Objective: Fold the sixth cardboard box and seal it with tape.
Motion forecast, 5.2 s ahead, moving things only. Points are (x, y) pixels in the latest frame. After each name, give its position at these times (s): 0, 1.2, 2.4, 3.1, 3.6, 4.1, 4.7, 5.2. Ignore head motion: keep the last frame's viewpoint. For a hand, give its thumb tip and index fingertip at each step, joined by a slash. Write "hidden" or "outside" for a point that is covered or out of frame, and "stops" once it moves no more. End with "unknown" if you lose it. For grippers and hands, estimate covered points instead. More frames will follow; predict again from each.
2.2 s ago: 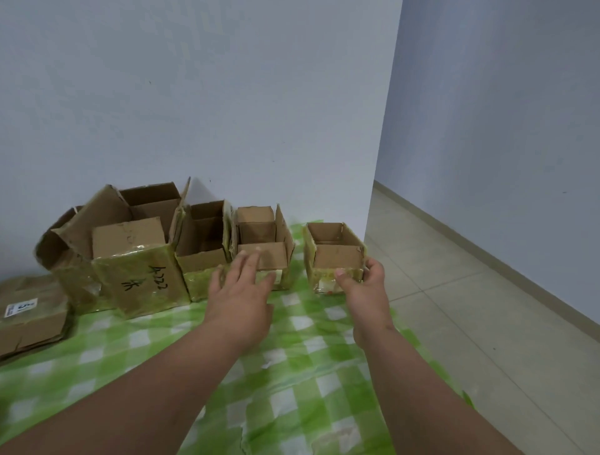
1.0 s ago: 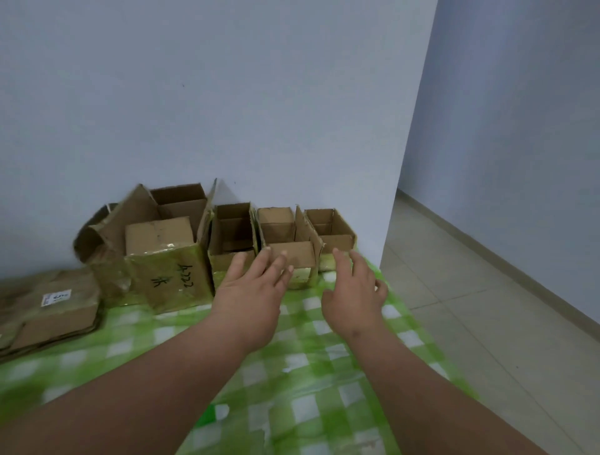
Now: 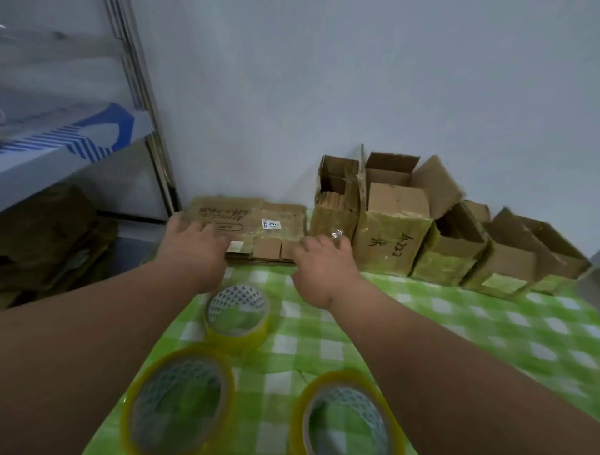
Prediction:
cardboard box with cartoon print and white labels: (246, 228) (258, 179) (331, 242) (321, 222) (309, 221) (331, 222) (342, 255) (336, 260)
left hand: (227, 254)/(229, 236) (219, 140)/(239, 139) (309, 217)/(302, 224) (240, 167)/(221, 122) (268, 217)/(264, 195) (264, 212)/(224, 174) (281, 230)/(273, 218) (295, 204)/(315, 215)
right hand: (297, 269)/(292, 249) (345, 197)/(361, 176) (425, 281)/(419, 280) (439, 281)/(437, 280) (407, 285)/(423, 307) (426, 290)/(431, 309) (480, 284)/(503, 256) (443, 292)/(469, 247)

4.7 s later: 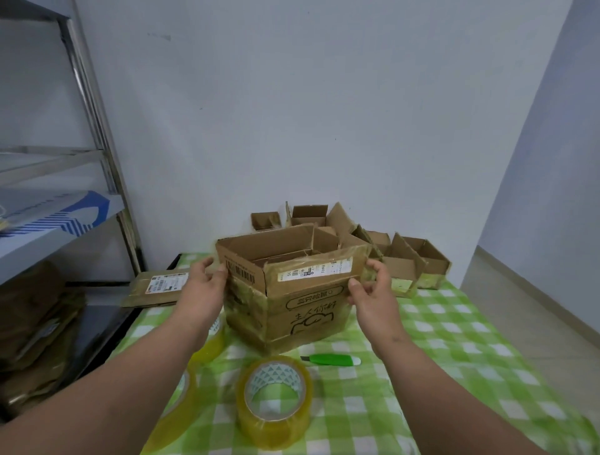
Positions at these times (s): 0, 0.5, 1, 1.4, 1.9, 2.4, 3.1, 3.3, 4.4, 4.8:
left hand: (221, 262)/(217, 256) (225, 242)/(245, 250) (235, 242)/(238, 246) (234, 242)/(243, 235) (248, 256)/(248, 259) (262, 264)/(241, 246) (262, 271)/(252, 228) (260, 272)/(245, 222) (269, 274)/(265, 254) (274, 286)/(260, 256)
right hand: (351, 278)/(361, 258) (328, 286)/(342, 257) (315, 279)/(323, 256) (316, 276)/(326, 255) (331, 261)/(325, 254) (332, 261)/(322, 269) (321, 265)/(317, 267) (317, 266)/(328, 241) (322, 263)/(312, 258) (320, 263)/(311, 260)

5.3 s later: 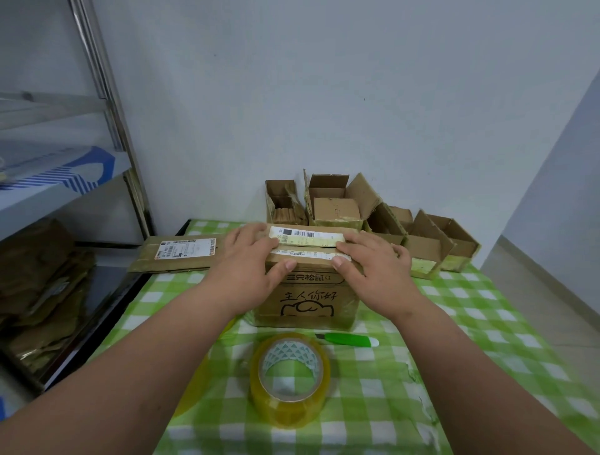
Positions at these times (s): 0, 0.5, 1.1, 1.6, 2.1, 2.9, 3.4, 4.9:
large roll of yellowish packing tape: (290, 378) (290, 378) (289, 379) (292, 373) (299, 330) (362, 197) (404, 207) (403, 238)
left hand: (292, 258)/(277, 237) (276, 253)/(267, 220) (249, 317)/(255, 286) (250, 349)/(263, 325) (261, 299)/(258, 309) (267, 150)/(265, 159) (240, 174)/(242, 173) (249, 229)/(253, 228)
right hand: (337, 254)/(334, 241) (339, 255)/(340, 238) (288, 387)/(291, 352) (290, 407)/(287, 377) (304, 356)/(309, 351) (371, 181)/(372, 188) (410, 176)/(407, 194) (417, 202)/(397, 218)

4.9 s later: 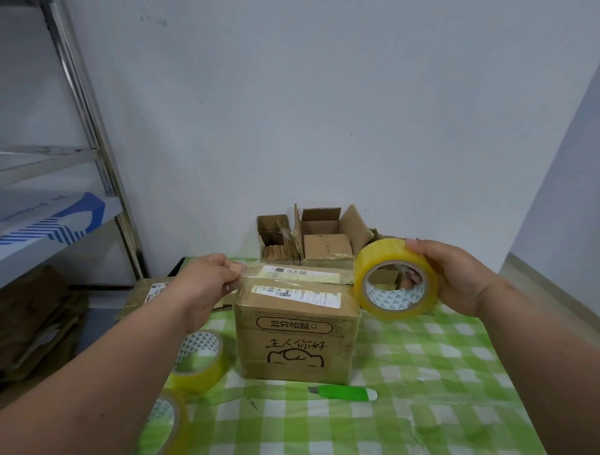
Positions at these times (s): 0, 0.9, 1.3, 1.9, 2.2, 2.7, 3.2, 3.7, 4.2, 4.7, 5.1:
cardboard box with cartoon print and white labels: (297, 323) (297, 323) (297, 320) (300, 321) (300, 324) (298, 320) (297, 319) (277, 319) (274, 325) (277, 324) (275, 319)
large roll of yellowish packing tape: (395, 280) (397, 303) (396, 308) (393, 313) (393, 316) (389, 318) (374, 332) (320, 373) (316, 436) (304, 426) (296, 415)
left hand: (234, 275)/(237, 275) (237, 287)/(243, 287) (240, 277)/(245, 287) (265, 274)/(272, 241) (312, 294)/(295, 263) (351, 325)/(328, 272) (330, 330)/(321, 278) (279, 338)/(300, 294) (269, 338)/(294, 295) (304, 329)/(291, 301) (293, 321)/(285, 291)
right hand: (404, 244)/(387, 258) (384, 266)/(395, 287) (393, 274)/(395, 290) (396, 278)/(393, 293) (397, 279)/(397, 298) (395, 279)/(393, 300) (399, 314)/(386, 315) (339, 378)/(325, 365) (330, 441)/(316, 435) (307, 432)/(297, 423) (299, 442)/(291, 433)

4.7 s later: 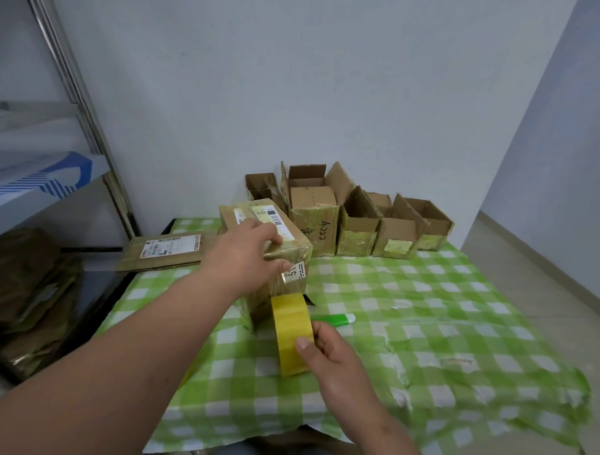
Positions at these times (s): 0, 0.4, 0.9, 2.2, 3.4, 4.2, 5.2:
large roll of yellowish packing tape: (292, 334) (286, 326) (278, 334) (283, 331) stops
green utility knife: (329, 321) (329, 321) (329, 321) (345, 301) (290, 287) (313, 286) hidden
left hand: (292, 261)/(279, 239) (282, 256)/(274, 232) (273, 253)/(271, 223) (282, 312)/(258, 284) (288, 316)/(265, 290) (286, 315)/(271, 294) (288, 323)/(272, 293)
right hand: (295, 338)/(287, 332) (289, 346)/(282, 339) (278, 346)/(273, 344) (351, 311)/(347, 304) (284, 286)/(280, 279) (310, 283)/(306, 278) (280, 294)/(280, 291)

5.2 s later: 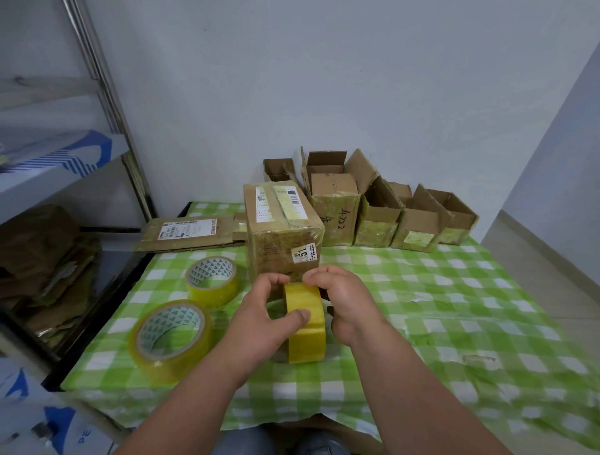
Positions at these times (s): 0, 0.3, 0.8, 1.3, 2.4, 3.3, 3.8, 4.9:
cardboard box with cartoon print and white labels: (283, 235) (283, 235) (288, 233) (278, 236) (270, 234) stops
large roll of yellowish packing tape: (305, 322) (308, 322) (310, 320) (318, 311) (313, 319) (320, 300) (356, 277) (357, 256)
left hand: (310, 311)/(294, 280) (281, 276)/(270, 261) (299, 254)/(287, 213) (278, 257)/(278, 209) (294, 264)/(288, 275) (202, 209)/(207, 217) (186, 204)/(191, 213) (204, 248)/(199, 252)
right hand: (300, 281)/(301, 278) (304, 279)/(305, 279) (308, 279)/(308, 278) (317, 271)/(321, 274) (309, 268)/(307, 249) (330, 295)/(328, 293) (367, 260)/(364, 264) (346, 221)/(348, 229)

